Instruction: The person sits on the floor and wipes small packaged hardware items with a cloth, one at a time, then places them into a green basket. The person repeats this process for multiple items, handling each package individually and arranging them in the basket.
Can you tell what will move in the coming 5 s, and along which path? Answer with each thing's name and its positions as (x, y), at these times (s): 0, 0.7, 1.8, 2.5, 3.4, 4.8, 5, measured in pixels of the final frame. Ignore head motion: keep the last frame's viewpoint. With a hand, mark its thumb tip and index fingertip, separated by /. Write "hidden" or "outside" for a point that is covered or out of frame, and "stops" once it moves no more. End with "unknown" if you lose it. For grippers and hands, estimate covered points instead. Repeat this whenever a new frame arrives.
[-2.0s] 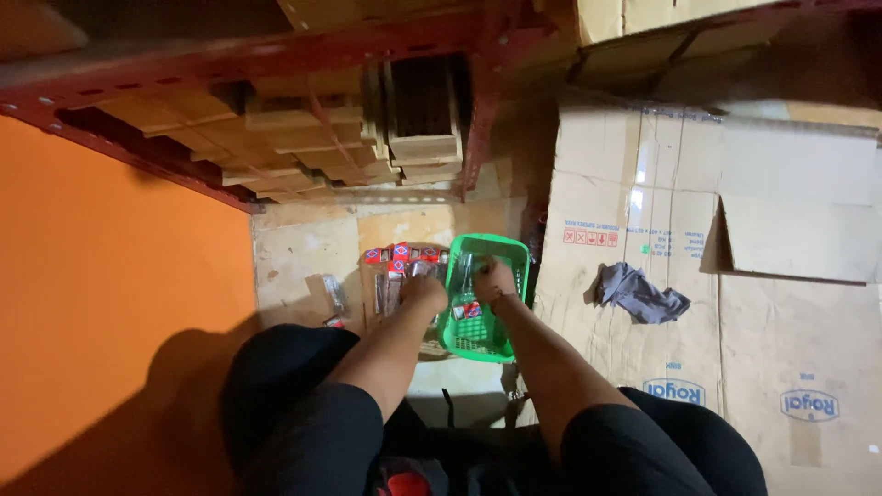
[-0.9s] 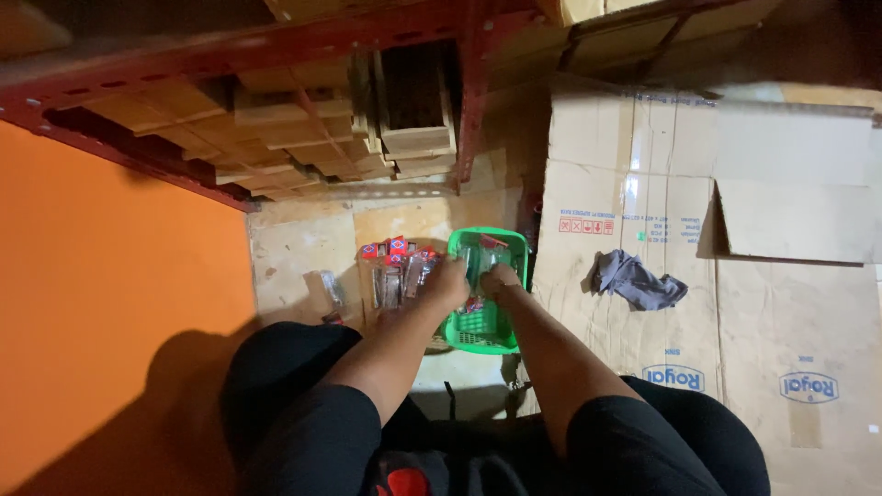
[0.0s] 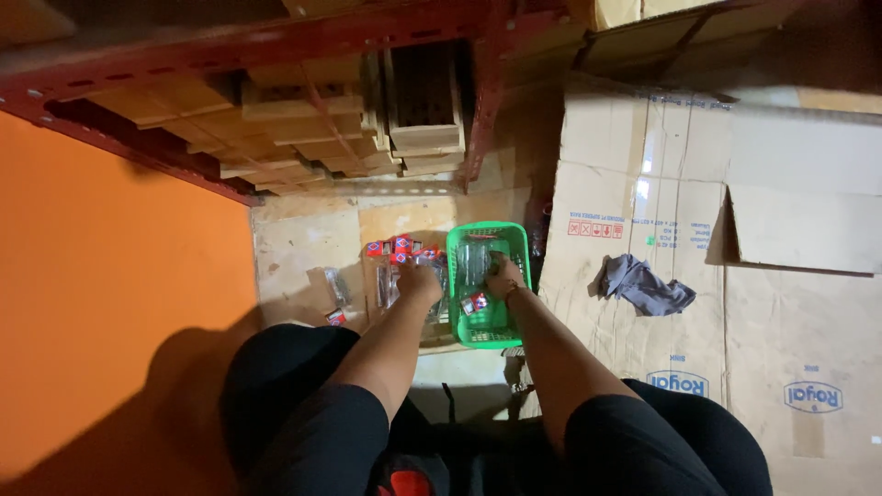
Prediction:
clear hardware packet with red label: (418, 266) (436, 239) (480, 261) (477, 259) (477, 259) hidden hidden
clear hardware packet with red label: hidden hidden hidden (399, 271) (412, 276) (491, 268) (483, 263)
left hand: (424, 282)/(417, 274) (439, 251)/(439, 245) (466, 267)/(469, 258) (432, 293)/(425, 287) (428, 279)/(423, 279) (451, 231)/(449, 228) (450, 248)/(447, 247)
right hand: (486, 275)/(488, 255) (469, 256)/(472, 238) (498, 277)/(507, 276) (493, 284)/(495, 274) (487, 288)/(487, 262) (480, 268)/(488, 272) (484, 273)/(491, 274)

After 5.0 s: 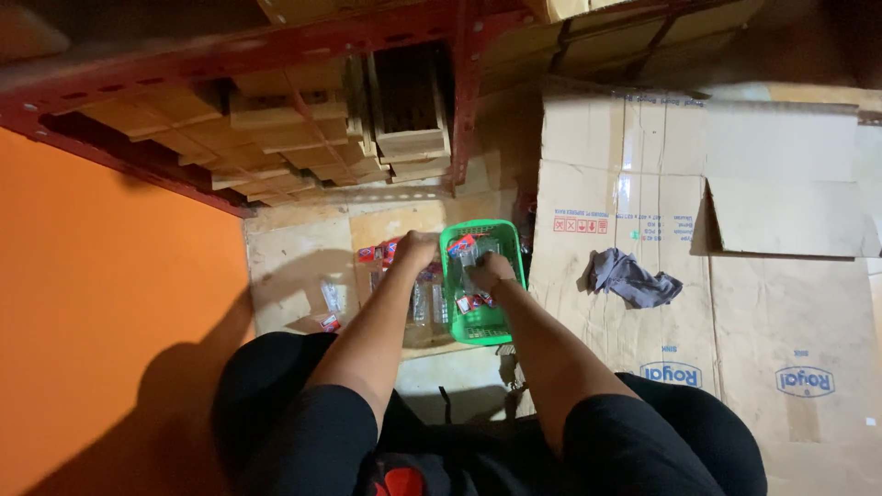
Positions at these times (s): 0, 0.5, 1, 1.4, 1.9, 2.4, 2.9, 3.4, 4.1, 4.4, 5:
clear hardware packet with red label: hidden hidden (394, 259) (394, 260) (395, 260) (451, 253) (475, 252) (476, 258) (474, 255) (474, 255) hidden
clear hardware packet with red label: hidden hidden hidden hidden hidden hidden (393, 268) (393, 268) (405, 269) (418, 259) (477, 230)
left hand: (436, 247)/(434, 246) (420, 263)/(415, 262) (404, 260)/(400, 251) (386, 254)/(389, 261) (395, 267)/(389, 268) (444, 233)/(444, 235) (458, 245)/(459, 230) (415, 267)/(388, 266) (406, 290)/(399, 289) (415, 282)/(407, 282) (471, 240)/(472, 236)
right hand: (473, 272)/(480, 272) (473, 275)/(477, 269) (483, 277)/(475, 267) (483, 277)/(476, 267) (483, 269)/(478, 261) (448, 270)/(455, 251) (483, 268)/(499, 255) (484, 269)/(498, 267) (482, 274)/(497, 265) (481, 270)/(495, 268) (465, 262)/(486, 241)

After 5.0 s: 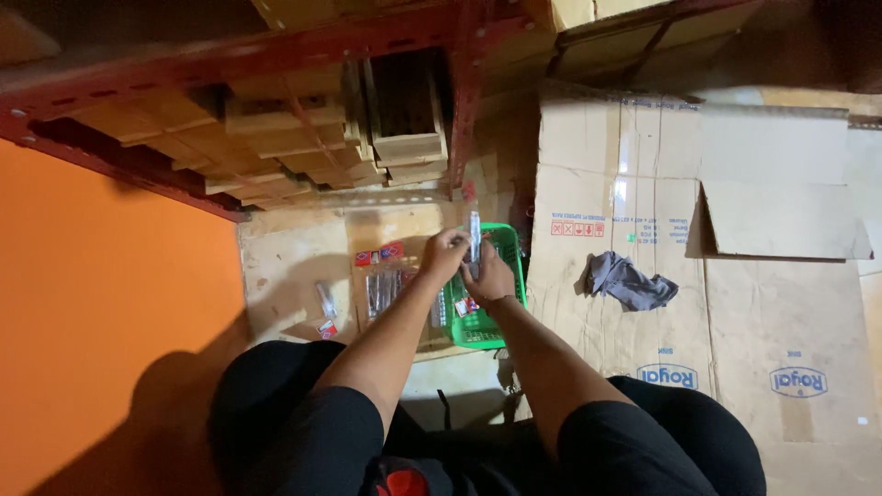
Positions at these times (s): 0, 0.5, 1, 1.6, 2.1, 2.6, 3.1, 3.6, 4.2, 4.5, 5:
clear hardware packet with red label: (474, 233) (484, 243) (484, 263) (484, 263) (484, 263) hidden hidden hidden hidden hidden hidden
clear hardware packet with red label: (390, 280) (390, 280) (390, 280) (385, 266) (391, 243) (475, 228) (473, 254) (470, 261) (466, 264) (466, 264) hidden
clear hardware packet with red label: hidden hidden hidden hidden hidden (393, 268) (393, 268) (393, 268) (383, 257) (397, 244) (470, 220)
left hand: (468, 242)/(469, 239) (486, 271)/(489, 259) (425, 257)/(417, 250) (400, 283)/(383, 273) (402, 255)/(393, 249) (473, 247)/(468, 246) (440, 261)/(433, 258) (414, 280)/(403, 274) (406, 274)/(403, 273) (412, 258)/(400, 248) (467, 241)/(455, 220)
right hand: (462, 265)/(483, 244) (496, 273)/(505, 273) (507, 271)/(512, 271) (506, 270)/(509, 258) (501, 255)/(510, 246) (480, 244)/(481, 248) (478, 266)/(485, 270) (479, 266)/(487, 249) (483, 273)/(477, 257) (476, 259)/(475, 242) (466, 231)/(468, 228)

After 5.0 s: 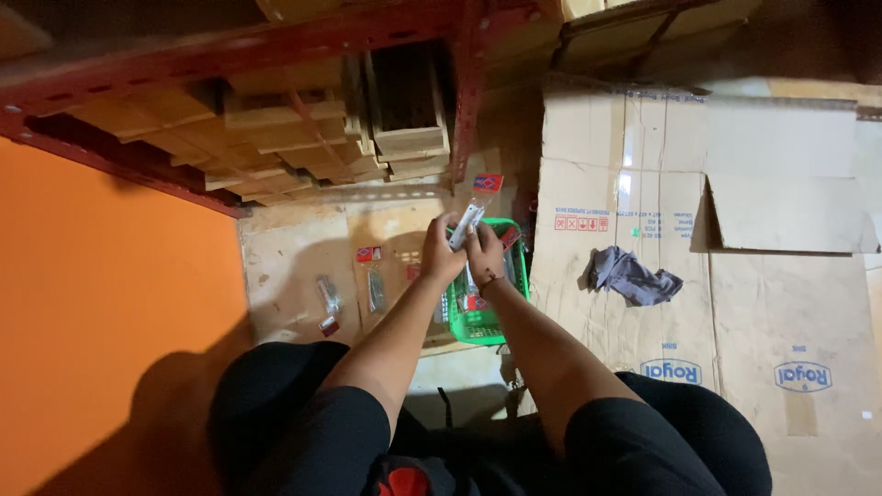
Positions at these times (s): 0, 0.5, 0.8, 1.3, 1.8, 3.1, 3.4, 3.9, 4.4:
clear hardware packet with red label: (470, 218) (466, 234) (460, 246) (461, 255) (459, 258) (459, 258) hidden hidden hidden
clear hardware packet with red label: hidden hidden hidden hidden (416, 290) (410, 243) (456, 224) (474, 236) (477, 252)
left hand: (468, 238)/(456, 217) (440, 238)/(438, 234) (441, 245)/(439, 240) (442, 252)/(439, 245) (413, 284)/(409, 279) (419, 255)/(409, 249) (452, 227)/(447, 222) (469, 254)/(469, 245) (469, 274)/(470, 267)
right hand: (467, 228)/(468, 225) (471, 256)/(476, 259) (465, 265)/(474, 251) (466, 279)/(461, 259) (465, 278)/(454, 254) (467, 266)/(459, 244) (462, 236)/(462, 226) (481, 246)/(487, 240) (494, 256)/(502, 251)

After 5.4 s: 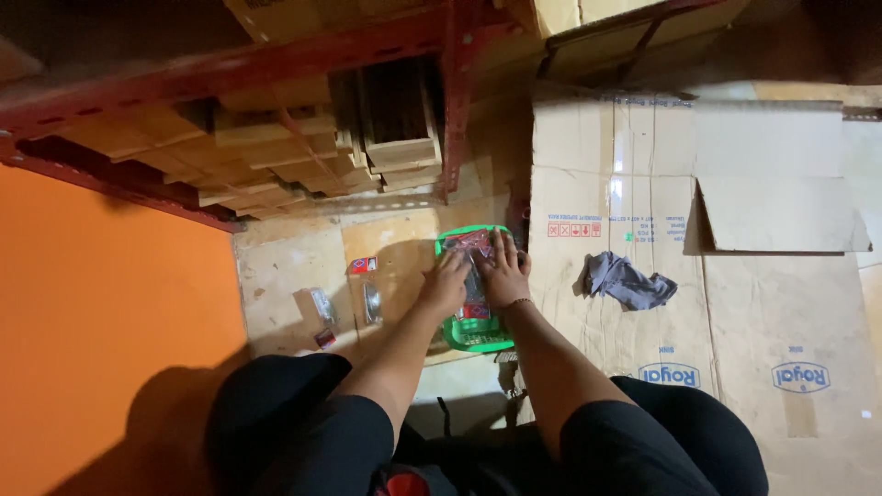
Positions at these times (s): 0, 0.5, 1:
clear hardware packet with red label: (368, 291) (367, 280) (386, 274)
left hand: (460, 286)/(466, 265) (391, 296)/(369, 283) (385, 280)/(387, 285)

